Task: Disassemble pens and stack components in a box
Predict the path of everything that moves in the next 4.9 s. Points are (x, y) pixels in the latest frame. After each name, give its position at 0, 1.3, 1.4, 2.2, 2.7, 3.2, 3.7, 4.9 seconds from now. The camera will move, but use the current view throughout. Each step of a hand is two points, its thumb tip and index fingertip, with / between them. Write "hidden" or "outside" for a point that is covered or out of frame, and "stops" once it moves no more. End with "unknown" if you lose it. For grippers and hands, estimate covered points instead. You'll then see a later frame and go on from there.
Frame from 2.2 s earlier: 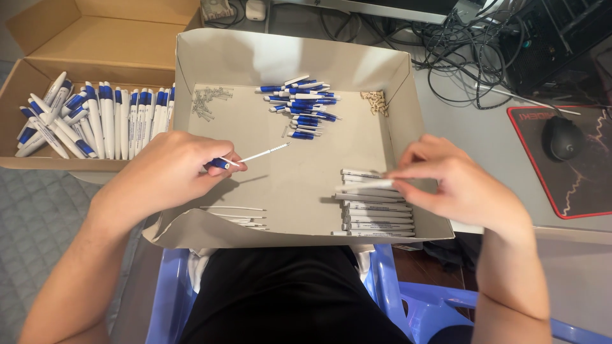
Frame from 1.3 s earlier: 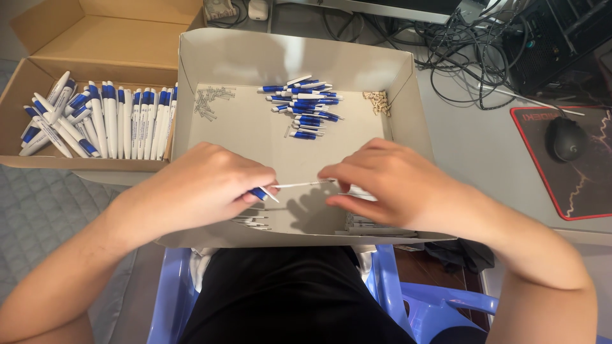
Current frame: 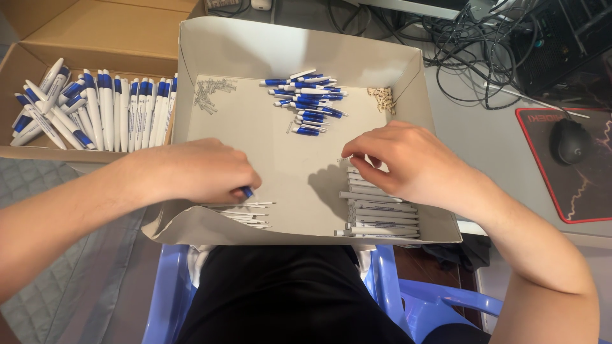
blue pen cap with white clip: (247, 192) (261, 75) (280, 89) hidden hidden hidden (276, 82) hidden
left hand: (237, 187)/(224, 190) (234, 87)/(236, 85) (270, 107)/(257, 99) (273, 117)/(282, 116) (257, 103)/(261, 102) (236, 90)/(243, 102) (270, 94)/(265, 77) (285, 106)/(287, 101)
right hand: (354, 161)/(348, 161) (356, 155)/(356, 158) (355, 155)/(355, 158) (359, 156)/(359, 159) (358, 159)/(359, 160) (359, 159)/(360, 162) (362, 153)/(359, 157) (356, 138)/(361, 142)

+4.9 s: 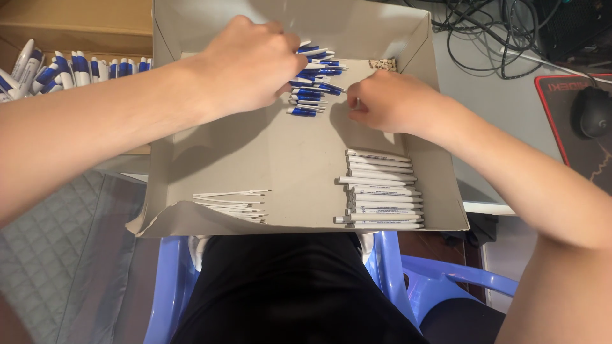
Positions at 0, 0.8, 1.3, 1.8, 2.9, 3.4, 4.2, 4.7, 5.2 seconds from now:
white pen barrel: hidden hidden hidden hidden (160, 62) (318, 137) (321, 135) (325, 139) (325, 144)
blue pen cap with white clip: hidden hidden hidden (112, 65) (25, 3) (258, 137) (259, 138) (266, 140) (270, 147)
left hand: (275, 79)/(276, 72) (271, 31)/(254, 23) (94, 54)/(73, 60) (134, 74)/(132, 55) (67, 89)/(56, 55) (262, 154)/(257, 141) (260, 152)/(272, 145) (262, 163)/(275, 136) (263, 158)/(275, 149)
right hand: (355, 112)/(360, 116) (380, 101)/(370, 114) (397, 77)/(386, 85) (352, 145)/(356, 140) (362, 153)/(354, 138) (355, 142)/(351, 140) (358, 142)/(345, 138) (359, 136)/(356, 157) (365, 133)/(371, 164)

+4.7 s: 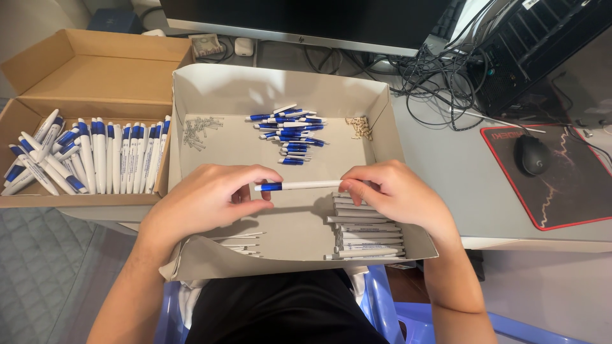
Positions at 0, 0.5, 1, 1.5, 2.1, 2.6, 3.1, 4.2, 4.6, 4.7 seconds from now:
left hand: (266, 206)/(277, 183) (268, 202)/(278, 193) (268, 198)/(280, 195) (270, 196)/(275, 203) (269, 187)/(271, 193) (272, 196)/(279, 194) (270, 197)/(255, 212) (277, 199)/(284, 190) (269, 193)/(278, 196) (269, 194)/(279, 191)
right hand: (345, 180)/(344, 198) (350, 178)/(358, 203) (348, 177)/(366, 203) (345, 178)/(368, 202) (342, 179)/(349, 201) (343, 182)/(352, 205) (343, 184)/(357, 206) (342, 180)/(358, 203) (341, 185)/(344, 198) (342, 185)/(343, 196)

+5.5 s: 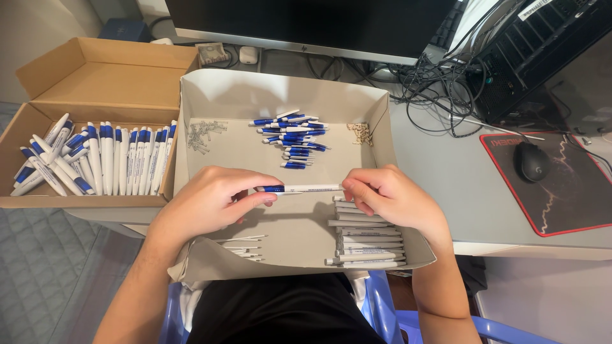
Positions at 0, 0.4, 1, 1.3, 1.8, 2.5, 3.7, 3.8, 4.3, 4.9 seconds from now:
white pen barrel: (319, 188) (321, 184) (320, 188) (320, 187) (320, 189) (321, 188) (320, 190) (322, 189) (321, 191) (331, 182)
left hand: (270, 197)/(283, 188) (266, 198)/(280, 192) (266, 201)/(278, 196) (266, 200)/(278, 197) (266, 200)/(278, 196) (265, 199)/(278, 195) (265, 200)/(280, 195) (264, 199)/(279, 194) (266, 200)/(280, 195) (263, 189)/(275, 178)
right hand: (348, 181)/(346, 201) (349, 183)/(341, 189) (351, 180)/(345, 196) (349, 184)/(348, 196) (349, 182)/(350, 202) (348, 187)/(344, 194) (346, 187)/(341, 200) (345, 190)/(340, 196) (344, 186)/(339, 200) (350, 187)/(341, 187)

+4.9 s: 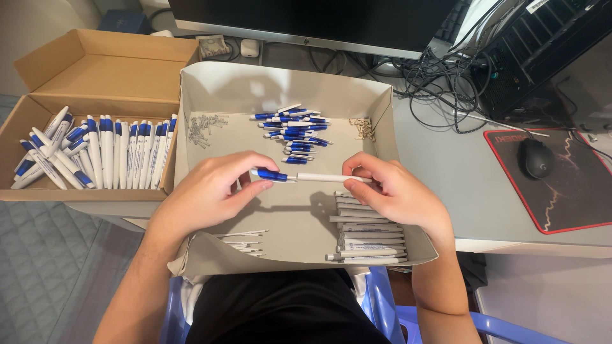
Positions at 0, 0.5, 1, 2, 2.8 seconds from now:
white pen barrel: (333, 178) (338, 175) (343, 171) (341, 181) (360, 152)
blue pen cap with white clip: (273, 176) (260, 162) (239, 145) (274, 162) (249, 167)
thin white ink refill: (293, 178) (291, 170) (284, 155) (296, 182) (270, 179)
left hand: (264, 185)/(277, 174) (256, 173)/(264, 158) (237, 152)/(243, 137) (275, 183)/(273, 173) (243, 183)/(245, 179)
right hand: (352, 183)/(343, 183) (359, 178)/(349, 183) (364, 176)/(355, 185) (363, 181)/(356, 190) (367, 171)/(361, 190)

